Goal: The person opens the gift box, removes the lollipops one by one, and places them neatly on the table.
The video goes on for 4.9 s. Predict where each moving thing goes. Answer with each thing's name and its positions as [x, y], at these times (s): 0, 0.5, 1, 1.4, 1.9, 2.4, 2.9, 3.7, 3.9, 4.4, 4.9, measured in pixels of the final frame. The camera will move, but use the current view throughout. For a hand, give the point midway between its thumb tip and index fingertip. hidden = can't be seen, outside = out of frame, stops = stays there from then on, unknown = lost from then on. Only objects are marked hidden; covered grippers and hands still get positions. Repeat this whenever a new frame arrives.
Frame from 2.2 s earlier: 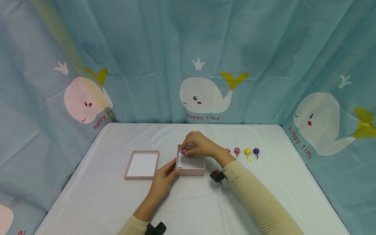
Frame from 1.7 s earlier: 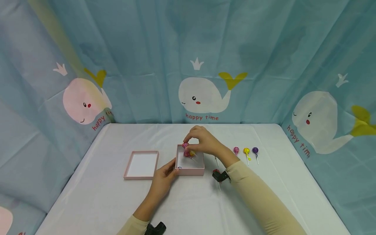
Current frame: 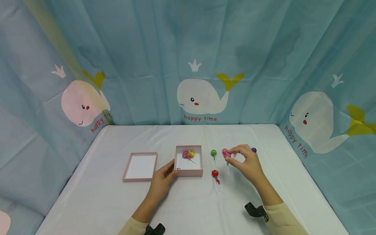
pink lollipop: [227, 155] [229, 162] [229, 167] [229, 169] [229, 170] [229, 170] [229, 169] [230, 169] [230, 169] [230, 169] hidden
right hand: [224, 157] [226, 163] [226, 167] [226, 170] [226, 171] [226, 171] [226, 169] [220, 153] [212, 146] [189, 140] [179, 149]

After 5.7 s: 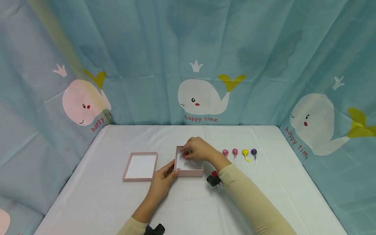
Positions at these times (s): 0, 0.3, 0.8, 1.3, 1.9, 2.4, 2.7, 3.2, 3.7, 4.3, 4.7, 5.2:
pink lollipop: [186, 155] [186, 155] [186, 157] [186, 158] [184, 155] [186, 149] [191, 147] [204, 144] [216, 146] [231, 153] [238, 160] [241, 164]
right hand: [179, 156] [179, 157] [180, 158] [181, 160] [179, 156] [181, 150] [186, 147] [199, 145] [212, 147] [227, 154] [235, 161] [238, 164]

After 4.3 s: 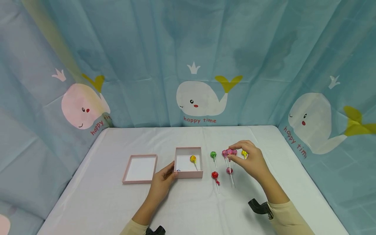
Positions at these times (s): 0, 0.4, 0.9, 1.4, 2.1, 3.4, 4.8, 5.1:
pink lollipop: [229, 153] [237, 160] [240, 164] [240, 167] [240, 170] stops
right hand: [226, 154] [234, 161] [237, 165] [237, 168] [236, 171] [236, 168] [195, 145] [190, 150]

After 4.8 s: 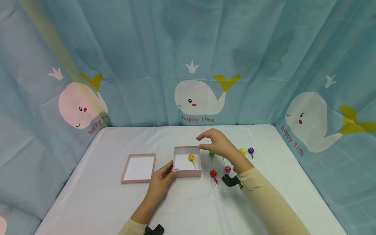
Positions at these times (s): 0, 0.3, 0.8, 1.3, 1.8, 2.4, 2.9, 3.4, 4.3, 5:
yellow lollipop: [192, 158] [192, 158] [192, 158] [191, 158] [190, 158] [190, 157] [189, 150] [193, 147] [220, 149] [240, 156]
right hand: [194, 144] [189, 149] [185, 156] [185, 158] [185, 159] [184, 158] [183, 150] [188, 147] [216, 150] [237, 157]

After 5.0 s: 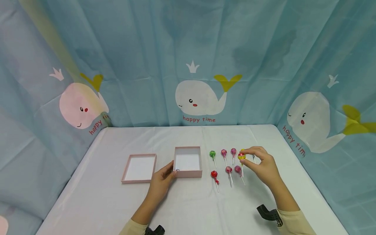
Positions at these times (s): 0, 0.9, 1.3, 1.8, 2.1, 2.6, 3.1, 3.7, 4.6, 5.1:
yellow lollipop: [241, 157] [249, 163] [249, 167] stops
right hand: [238, 157] [247, 164] [245, 168] [244, 170] [244, 170] [245, 167] [242, 159] [213, 147] [181, 162] [178, 173]

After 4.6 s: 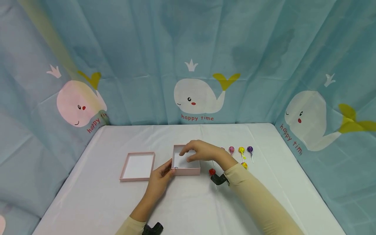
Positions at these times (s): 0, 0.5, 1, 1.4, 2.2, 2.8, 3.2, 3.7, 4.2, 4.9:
blue and red lollipop: [176, 168] [178, 166] [179, 164] [181, 163] [182, 159] [200, 149] [217, 147] [235, 149] [250, 155] [255, 163]
right hand: [180, 160] [177, 171] [173, 171] [172, 171] [179, 161] [196, 151] [213, 148] [233, 150] [247, 156] [253, 164]

